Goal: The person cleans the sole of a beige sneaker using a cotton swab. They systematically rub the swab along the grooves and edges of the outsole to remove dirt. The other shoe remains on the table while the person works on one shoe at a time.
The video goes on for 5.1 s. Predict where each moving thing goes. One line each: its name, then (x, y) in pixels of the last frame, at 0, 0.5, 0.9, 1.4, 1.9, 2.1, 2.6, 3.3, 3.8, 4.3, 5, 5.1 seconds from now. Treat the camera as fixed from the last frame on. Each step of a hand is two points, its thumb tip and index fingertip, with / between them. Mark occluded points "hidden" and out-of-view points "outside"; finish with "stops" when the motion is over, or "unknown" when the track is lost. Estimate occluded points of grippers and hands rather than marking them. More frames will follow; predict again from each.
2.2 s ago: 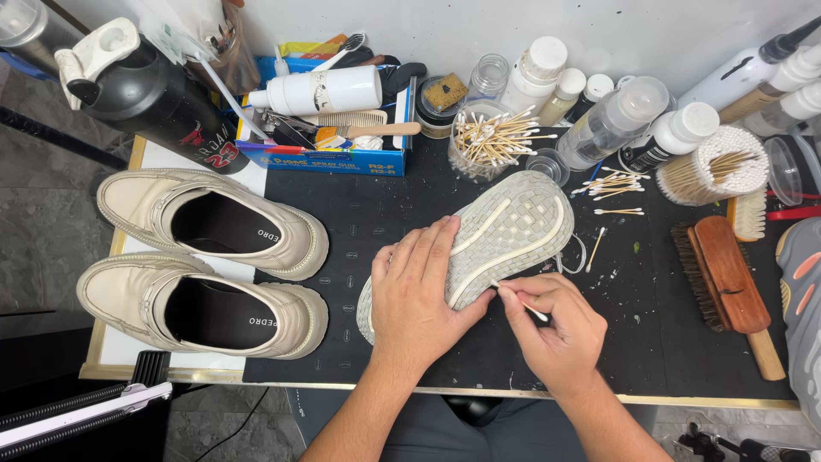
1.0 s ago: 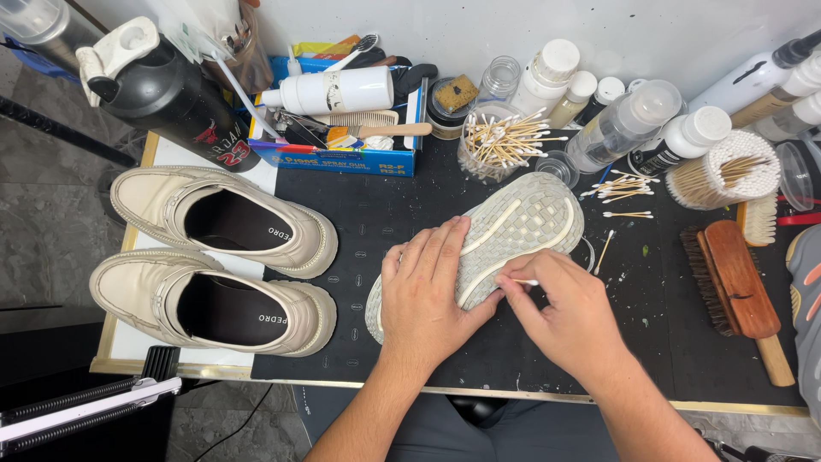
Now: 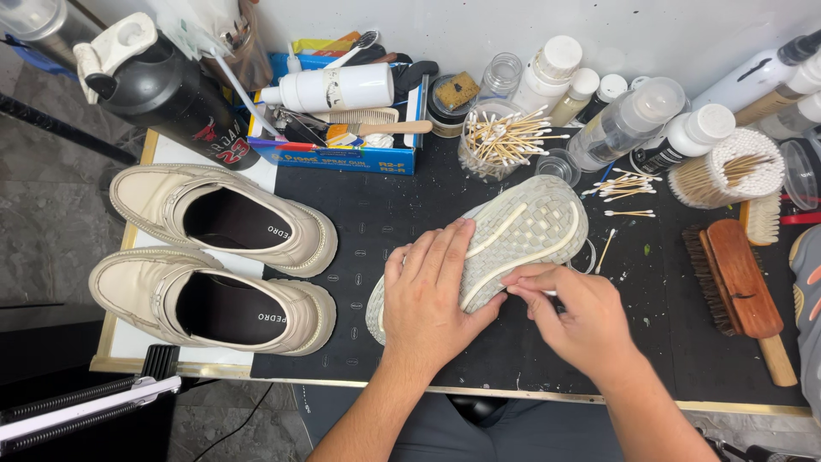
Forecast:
wooden cotton swab: (531, 291) (532, 296) (568, 299) (545, 309) (525, 299) (527, 299) (539, 294) (537, 301) (536, 299) (519, 301) (514, 301) (512, 301)
left hand: (498, 303)/(466, 223) (497, 302)/(469, 223) (508, 301)/(468, 221) (482, 273)/(476, 229) (482, 274)/(476, 231) (483, 274)/(477, 231) (481, 272)/(475, 229) (482, 271)/(476, 227) (479, 268)/(474, 228) stops
right hand: (524, 291)/(526, 286) (521, 293)/(528, 290) (564, 300)/(564, 295) (538, 307)/(537, 303) (519, 301)/(519, 294) (531, 295)/(517, 287) (530, 288)/(523, 287) (534, 288)/(530, 293) (525, 292)/(525, 288) (513, 304)/(518, 292) (508, 305)/(514, 294) (505, 307)/(511, 300)

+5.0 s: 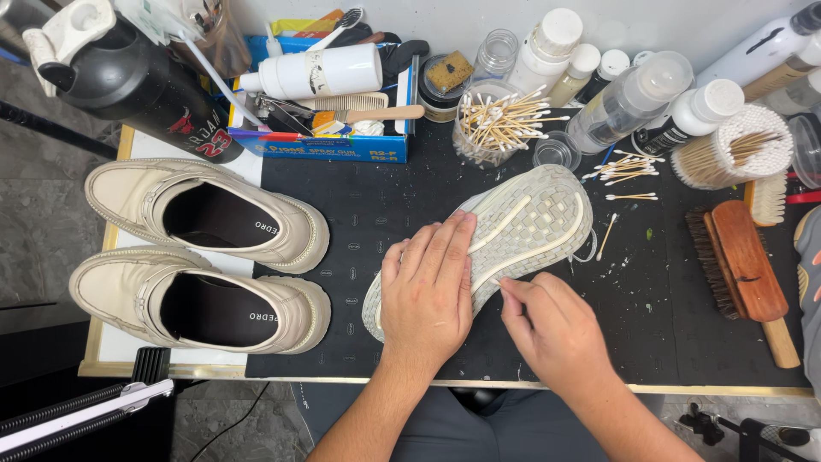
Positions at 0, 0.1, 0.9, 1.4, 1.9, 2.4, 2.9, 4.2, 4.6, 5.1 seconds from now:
beige sneaker: (482, 249) (483, 248) (481, 248) (486, 247) (482, 251) (480, 257) (484, 252) (472, 266) (436, 259) (459, 265)
wooden cotton swab: (511, 293) (508, 293) (522, 302) (514, 292) (518, 295) (515, 293) (512, 294) (517, 303) (533, 294) (519, 298)
left hand: (467, 262)/(466, 214) (468, 260)/(468, 214) (467, 260)/(467, 215) (458, 265)/(453, 224) (422, 258)/(416, 223) (432, 306)/(432, 284) (444, 328)/(442, 313) (478, 277)/(447, 200) (437, 254)/(376, 198) (468, 263)/(441, 185)
right hand: (504, 297)/(510, 285) (501, 298)/(507, 291) (512, 304)/(513, 293) (501, 295)/(504, 284) (505, 294)/(501, 283) (505, 296)/(500, 287) (508, 297)/(505, 287) (511, 303)/(502, 294) (522, 292)/(516, 288) (507, 301)/(509, 291)

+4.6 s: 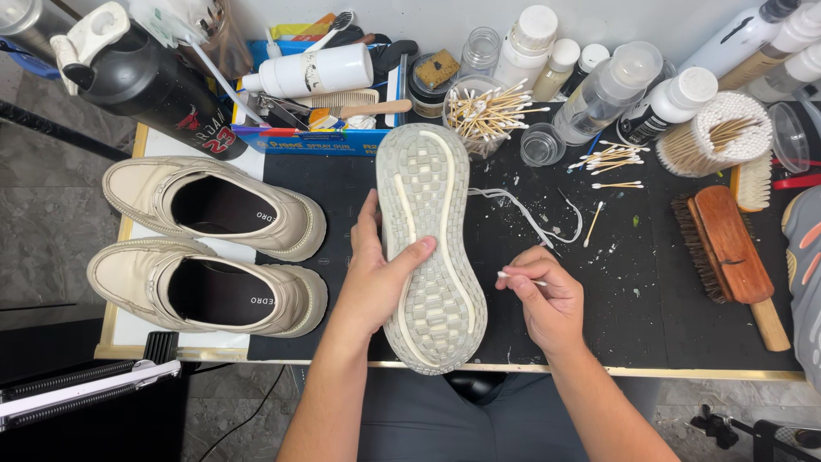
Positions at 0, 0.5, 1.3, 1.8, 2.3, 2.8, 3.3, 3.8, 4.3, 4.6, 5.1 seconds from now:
beige sneaker: (430, 248) (449, 249) stops
wooden cotton swab: (525, 280) (508, 282) hidden hidden (487, 273) (501, 274) (487, 271) (491, 277) (492, 281) (493, 282) (510, 294)
left hand: (430, 242)/(373, 192) (457, 248)/(429, 174) (466, 244)/(437, 172) (464, 247)/(438, 175) (463, 247)/(437, 176) (458, 246)/(430, 174) (456, 246)/(427, 177) (454, 243)/(425, 175) (461, 245)/(433, 175) stops
right hand: (514, 279)/(508, 275) (498, 285)/(499, 276) (493, 284)/(493, 268) (493, 289)/(494, 274) (488, 279)/(491, 265) (493, 279)/(494, 268) (492, 283)/(493, 269) (494, 287)/(497, 276) (494, 291)/(500, 276) (493, 287)/(504, 285) (495, 293)/(505, 294)

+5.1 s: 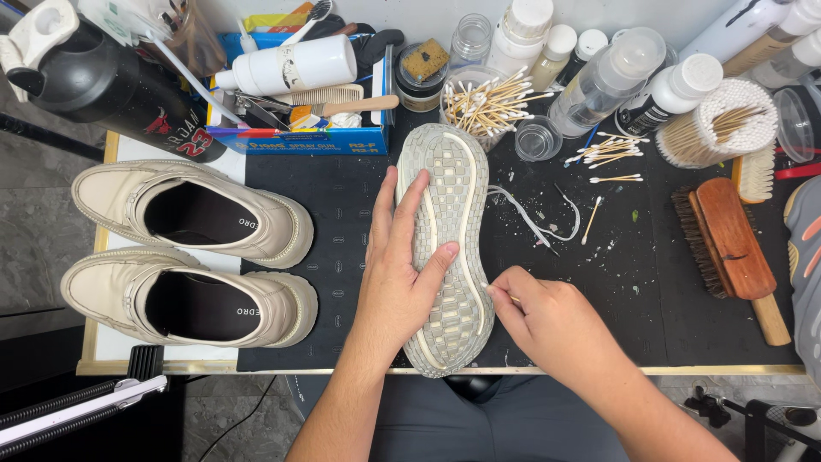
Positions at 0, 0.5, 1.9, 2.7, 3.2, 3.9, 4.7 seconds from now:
wooden cotton swab: (507, 295) (525, 138) (546, 145) (524, 260) (506, 277) stops
right hand: (491, 295)/(502, 296) (519, 135)/(529, 135) (549, 152)/(543, 130) (521, 263)/(532, 251) (500, 281)/(504, 268) (498, 282)/(509, 277) (501, 281)/(514, 280)

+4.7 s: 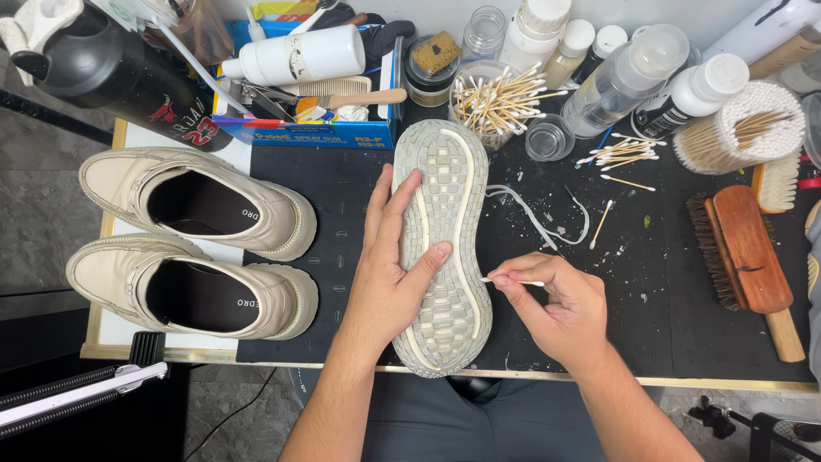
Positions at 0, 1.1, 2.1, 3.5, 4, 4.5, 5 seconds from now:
wooden cotton swab: (513, 281) (504, 258) (497, 254) (497, 256) (507, 259) (504, 281) (507, 286)
right hand: (504, 280)/(516, 280) (490, 255)/(506, 258) (481, 250)/(497, 253) (485, 253)/(498, 256) (497, 258)/(506, 257) (491, 281)/(507, 279) (488, 282)/(509, 284)

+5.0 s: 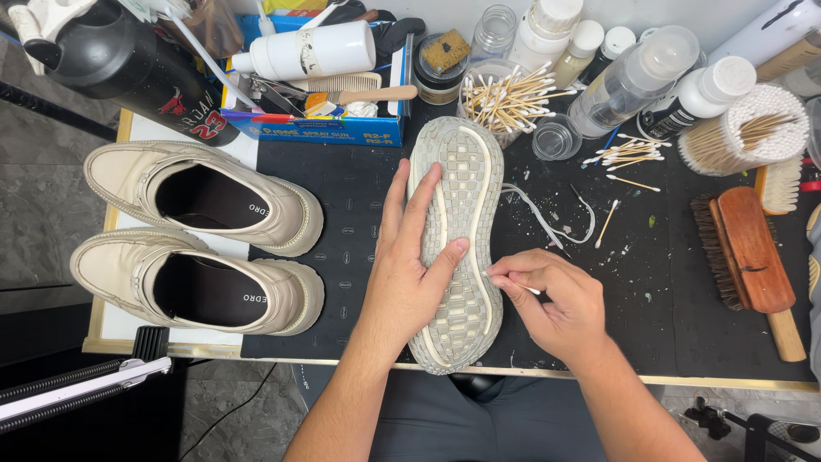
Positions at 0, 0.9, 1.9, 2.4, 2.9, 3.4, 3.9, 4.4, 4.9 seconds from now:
wooden cotton swab: (516, 285) (521, 288) (515, 296) (517, 296) (514, 298) (524, 298) (523, 297) (523, 299) (523, 311)
right hand: (496, 280)/(517, 283) (507, 286)/(524, 286) (498, 292)/(519, 297) (500, 296)/(524, 300) (497, 294)/(524, 300) (508, 293)/(529, 298) (507, 296)/(528, 303) (507, 295)/(529, 300) (504, 307)/(530, 315)

